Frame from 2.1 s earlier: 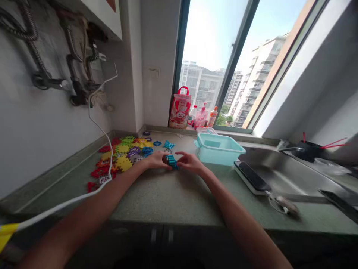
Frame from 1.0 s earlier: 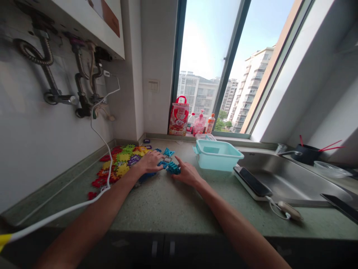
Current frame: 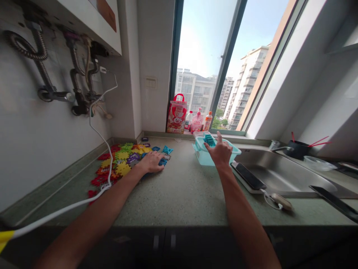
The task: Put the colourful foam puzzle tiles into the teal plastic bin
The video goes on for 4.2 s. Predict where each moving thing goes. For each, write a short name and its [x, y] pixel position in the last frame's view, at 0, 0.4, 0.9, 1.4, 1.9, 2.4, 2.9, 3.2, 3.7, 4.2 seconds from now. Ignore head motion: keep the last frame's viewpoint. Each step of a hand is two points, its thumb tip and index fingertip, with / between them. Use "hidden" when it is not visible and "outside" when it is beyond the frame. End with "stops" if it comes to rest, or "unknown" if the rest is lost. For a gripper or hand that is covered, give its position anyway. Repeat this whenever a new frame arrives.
stack of teal puzzle tiles: [209, 140] [210, 148] stops
small bunch of teal puzzle tiles: [167, 151] [167, 151] [168, 151] [175, 168] [176, 169] [176, 169] [177, 169] [174, 169] [208, 140] hidden
left hand: [163, 167]/[165, 160] [164, 166]/[165, 161] [160, 163]/[157, 160] [173, 171]/[174, 168] [172, 170]/[173, 168] [173, 171]/[176, 167] [173, 171]/[175, 167] [163, 156]/[162, 156] [156, 152]/[156, 154] [138, 197]/[142, 182]
right hand: [208, 142]/[219, 133] [176, 157]/[176, 148] [164, 153]/[168, 150] [174, 173]/[174, 167] [179, 167]/[178, 164] [180, 168]/[177, 163] [178, 167]/[176, 166] [171, 176]/[173, 157] [206, 142]/[210, 135] [174, 163]/[171, 154]

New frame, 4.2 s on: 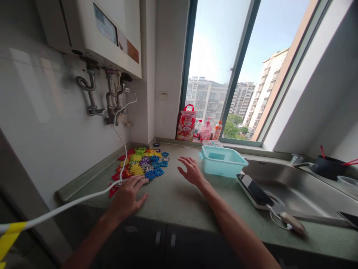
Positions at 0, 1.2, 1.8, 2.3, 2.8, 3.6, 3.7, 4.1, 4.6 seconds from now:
left hand: [147, 193]/[150, 181] [163, 191]/[169, 181] [158, 165]/[160, 158] [167, 168]/[171, 161] [166, 166]/[170, 161] [151, 150]/[147, 148] [149, 149]/[146, 148] [169, 150]/[168, 150] [167, 147]/[165, 146]
right hand: [179, 167]/[177, 160] [171, 181]/[171, 172] [178, 173]/[172, 167] [176, 171]/[174, 164] [174, 175]/[173, 169] [173, 172]/[174, 165] stops

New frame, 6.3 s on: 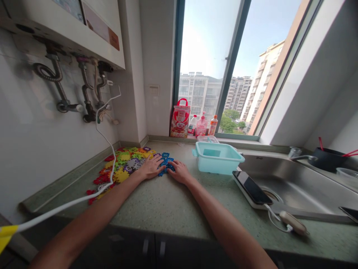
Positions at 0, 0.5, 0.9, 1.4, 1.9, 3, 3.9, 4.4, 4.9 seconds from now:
stack of dark blue puzzle tiles: [170, 167] [172, 173] [178, 170] [177, 171] [177, 170] [176, 173] [181, 174] [200, 144] [209, 148]
bunch of blue puzzle tiles: [162, 172] [162, 172] [161, 180] [161, 182] [160, 181] [159, 176] [166, 173] stops
left hand: [164, 167]/[164, 161] [160, 169]/[164, 166] [163, 175]/[167, 173] [164, 177]/[168, 174] [163, 173]/[165, 171] [158, 182]/[161, 174] [164, 178]/[167, 170] [166, 178]/[168, 170] [167, 179]/[170, 173]
right hand: [168, 170]/[167, 163] [168, 180]/[168, 168] [180, 167]/[181, 160] [176, 169]/[179, 166] [179, 173]/[180, 168] [176, 180]/[172, 172] [184, 182]/[181, 175] [201, 148]/[201, 144] [207, 151]/[211, 148]

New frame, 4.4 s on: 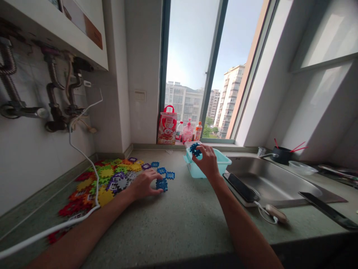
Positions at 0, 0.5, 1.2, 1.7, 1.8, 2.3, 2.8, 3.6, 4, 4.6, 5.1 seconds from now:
stack of dark blue puzzle tiles: [195, 150] [202, 154] hidden hidden hidden hidden hidden hidden hidden hidden hidden
bunch of blue puzzle tiles: [162, 184] [162, 186] [164, 185] [202, 147] [202, 149] hidden hidden hidden hidden hidden hidden
pair of blue puzzle tiles: [158, 167] [158, 167] [158, 167] [158, 167] [158, 167] [158, 167] [158, 166] [155, 164] [169, 178] [204, 148] hidden
single blue puzzle tile: [170, 176] [170, 176] [170, 176] [170, 176] [170, 176] [170, 176] [161, 172] [161, 175] [161, 177] [164, 182] [166, 181]
left hand: [161, 190]/[162, 182] [162, 192]/[164, 185] [160, 191]/[162, 175] [163, 195]/[162, 176] [163, 194]/[161, 176] [158, 184]/[154, 173] stops
right hand: [195, 154]/[195, 150] [200, 156]/[202, 153] [166, 194]/[162, 186] [200, 150]/[203, 147] [200, 151]/[205, 149] [169, 181]/[168, 175] [163, 169]/[162, 167] [155, 168]/[155, 165] [166, 182]/[165, 177] [202, 153]/[204, 151] [165, 186]/[162, 177]

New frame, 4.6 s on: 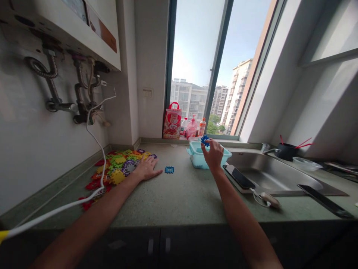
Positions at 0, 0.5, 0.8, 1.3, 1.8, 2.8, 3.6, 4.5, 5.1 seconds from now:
single blue puzzle tile: [169, 170] [170, 169] [171, 170] [207, 148] hidden hidden hidden hidden hidden
stack of grey puzzle tiles: hidden hidden [126, 190] [126, 190] [126, 190] [153, 179] [162, 183] [178, 158] [172, 172]
red puzzle tile: hidden hidden hidden hidden hidden [111, 182] [133, 178] [181, 192] [129, 184]
left hand: [163, 170]/[159, 161] [163, 171]/[160, 163] [150, 159]/[149, 157] [119, 199]/[120, 174] [116, 172]/[123, 165] [106, 177]/[108, 176] [133, 162]/[130, 162] [176, 201]/[182, 192] [137, 185]/[136, 177]
right hand: [203, 144]/[205, 143] [170, 172]/[167, 165] [171, 172]/[167, 168] [204, 145]/[206, 143] [158, 186]/[151, 178] [153, 176]/[150, 177] [157, 187]/[151, 182] [178, 167]/[173, 158] [177, 180]/[172, 177]

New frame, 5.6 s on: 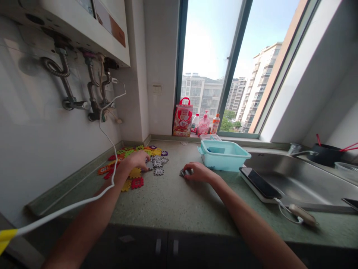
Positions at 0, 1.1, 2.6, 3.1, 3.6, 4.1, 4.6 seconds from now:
stack of grey puzzle tiles: [185, 173] [187, 163] [195, 146] hidden hidden hidden hidden
pair of grey puzzle tiles: [158, 171] [175, 169] hidden [173, 172] [177, 173] [183, 166] [183, 167]
small bunch of grey puzzle tiles: [163, 161] [163, 161] [163, 161] [164, 160] [162, 160] [168, 162] [172, 166]
left hand: [146, 168]/[149, 163] [175, 173]/[174, 169] unknown
right hand: [186, 177]/[184, 172] [186, 168]/[185, 163] [196, 152]/[195, 146] [206, 147]/[208, 145] [176, 181]/[176, 171] [183, 171]/[182, 165] [184, 166]/[182, 166]

